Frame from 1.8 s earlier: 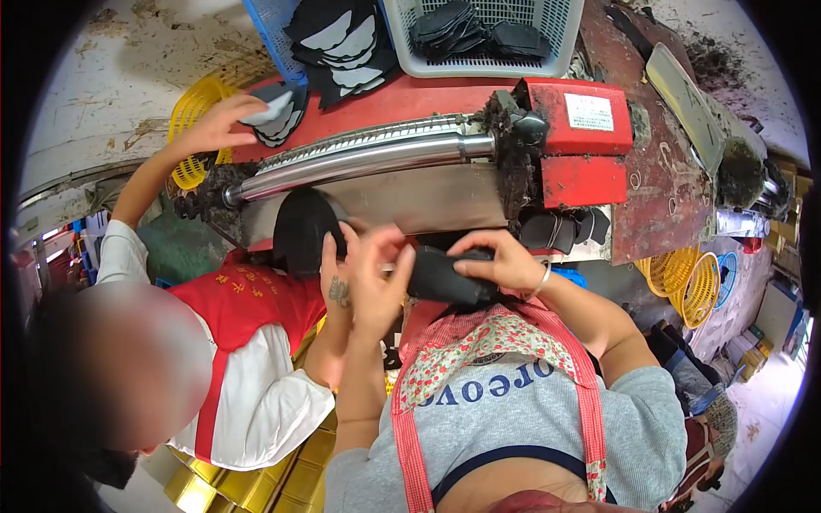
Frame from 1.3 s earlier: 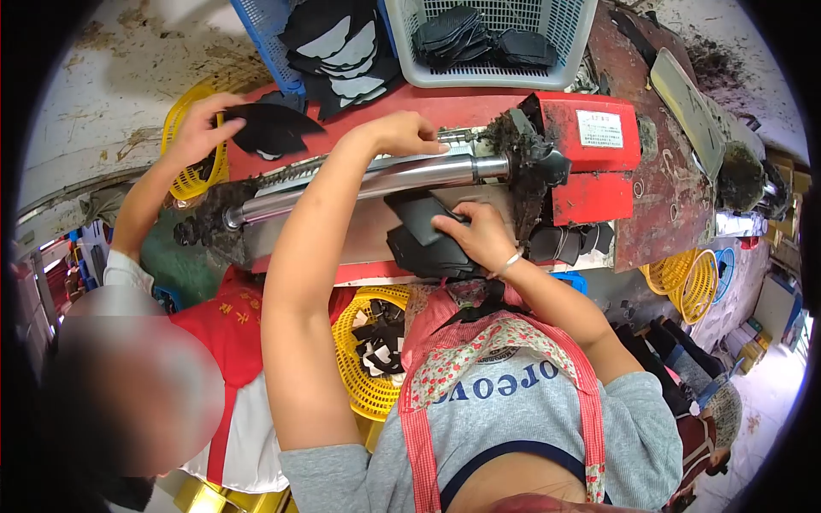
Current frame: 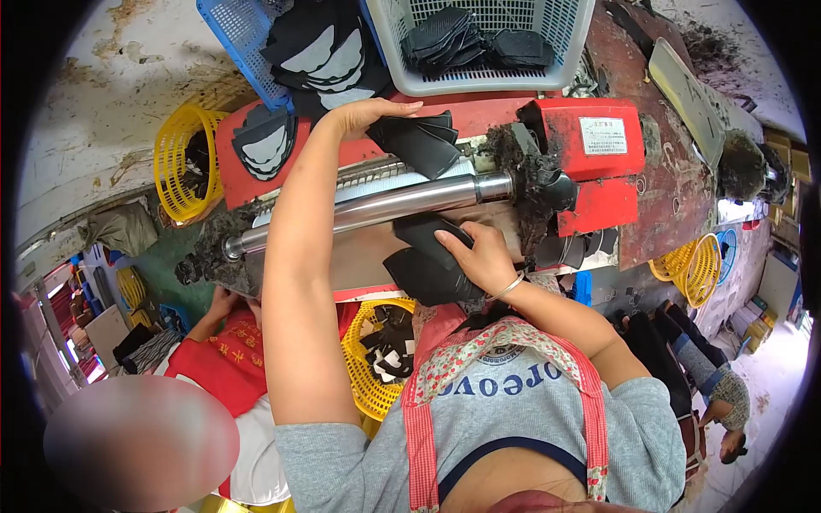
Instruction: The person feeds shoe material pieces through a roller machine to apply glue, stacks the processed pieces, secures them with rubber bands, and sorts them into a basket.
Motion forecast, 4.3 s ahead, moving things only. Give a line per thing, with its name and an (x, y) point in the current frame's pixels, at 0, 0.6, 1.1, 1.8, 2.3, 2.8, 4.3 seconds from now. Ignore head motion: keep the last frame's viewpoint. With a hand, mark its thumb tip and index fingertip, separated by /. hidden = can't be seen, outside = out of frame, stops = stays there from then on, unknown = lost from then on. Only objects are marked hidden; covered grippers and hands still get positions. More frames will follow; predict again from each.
stack of black shoe pieces: (430, 264) (429, 263) (429, 264) (430, 260) (413, 136) (411, 140) (546, 33)
left hand: (419, 106)/(420, 126) (416, 105)/(414, 126) (415, 102)/(415, 127) (420, 98)/(417, 121) (421, 96)/(416, 119) (412, 96)/(414, 121) (530, 32)/(539, 10)
right hand: (440, 244)/(454, 239) (445, 248)/(462, 252) (444, 247)/(459, 245) (441, 249)/(456, 245) (443, 256)/(457, 254) (466, 309)/(471, 300) (457, 282)/(449, 252)

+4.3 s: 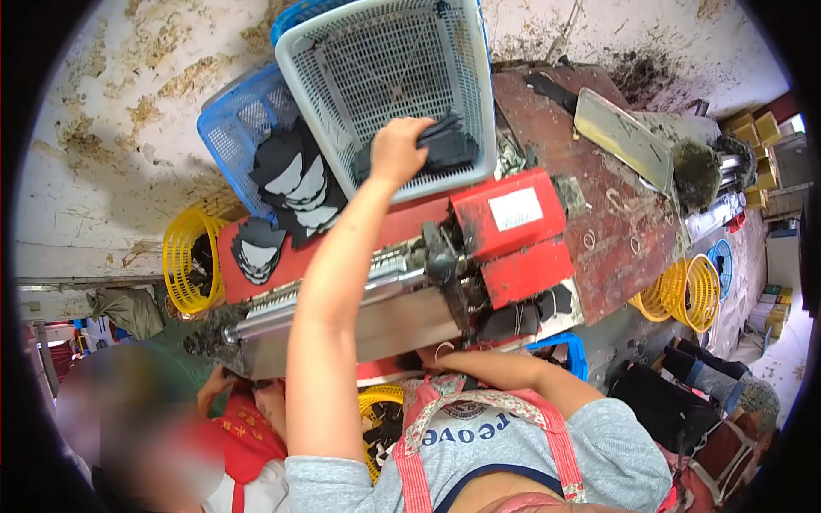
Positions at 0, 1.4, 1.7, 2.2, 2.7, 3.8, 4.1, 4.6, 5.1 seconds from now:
stack of black shoe pieces: (412, 360) (468, 420) (470, 401) (389, 353) (384, 350) (379, 339) stops
left hand: (424, 144)/(428, 123) (462, 440)/(447, 401) (453, 387)/(434, 375) (344, 223)/(341, 227) (365, 268)/(369, 262) (356, 216)/(365, 232) (357, 216)/(365, 231) (356, 213)/(363, 230) (357, 207)/(365, 227)
right hand: (422, 363)/(413, 338) (481, 424)/(460, 405) (478, 406)/(465, 381) (397, 349)/(402, 342) (388, 334)/(401, 332) (385, 323)/(405, 327) (384, 325)/(405, 327) stops

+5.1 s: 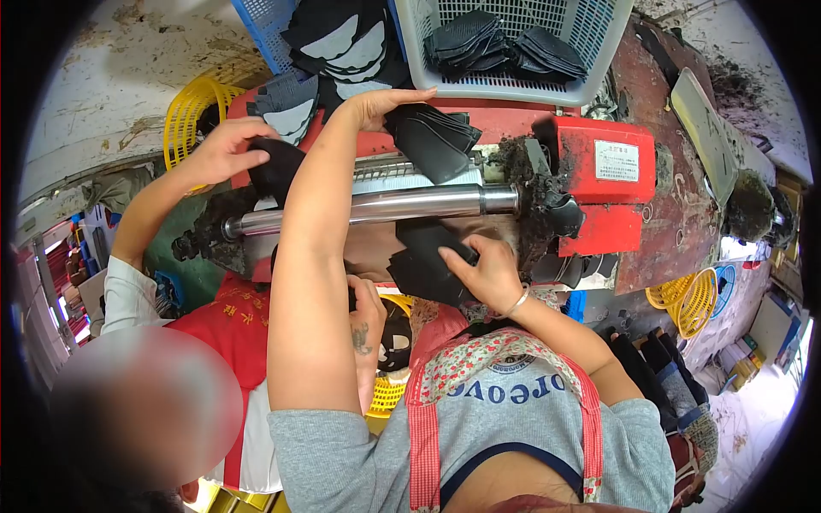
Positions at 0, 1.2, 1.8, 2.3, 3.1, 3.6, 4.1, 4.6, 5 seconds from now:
stack of black shoe pieces: (431, 263) (430, 132) (425, 134) (422, 133) (426, 113) (555, 55) (558, 45) (539, 44) (539, 44)
left hand: (435, 91)/(434, 118) (435, 87)/(435, 113) (431, 86)/(431, 113) (428, 86)/(427, 111) (436, 100)/(448, 84) (558, 47)/(574, 32) (561, 56)/(569, 27) outside (284, 215)/(464, 105)
right hand: (441, 259)/(463, 257) (446, 259)/(459, 255) (443, 250)/(458, 254) (439, 272)/(453, 266) (446, 291)/(447, 291) (465, 279)/(462, 278) (465, 284)/(460, 280) (474, 293)/(472, 290) (521, 321)/(506, 309)

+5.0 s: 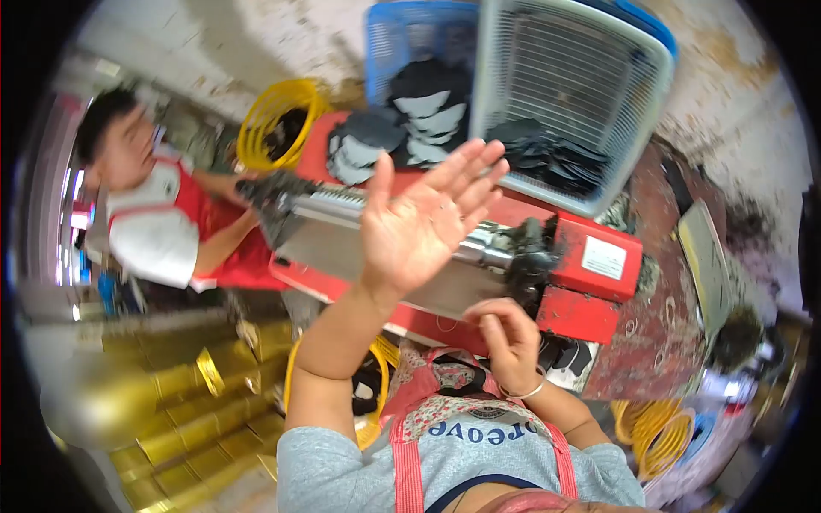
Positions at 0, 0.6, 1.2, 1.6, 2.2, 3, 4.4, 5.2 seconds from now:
left hand: (384, 153)/(482, 146) (354, 414)/(337, 368) (324, 381)/(332, 364) (332, 385)/(341, 371) (412, 364)/(406, 362) (384, 370)/(378, 365) (403, 389)/(398, 382) (375, 403)/(376, 404)
right hand: (483, 322)/(474, 309) (299, 378)/(298, 329) (326, 377)/(330, 358) (360, 352)/(372, 342) (345, 365)/(343, 354) (359, 327)/(350, 310) (355, 329)/(347, 317) (353, 372)/(348, 362)

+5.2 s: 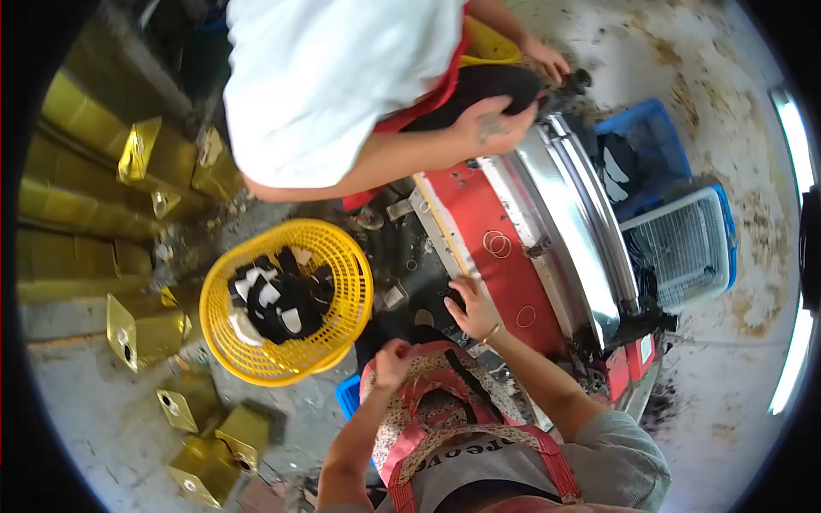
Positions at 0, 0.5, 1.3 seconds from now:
left hand: (419, 348)/(412, 349) (526, 345)/(514, 315) (516, 314)/(512, 307)
right hand: (449, 300)/(454, 285) (520, 313)/(510, 292) (519, 357)/(494, 331)

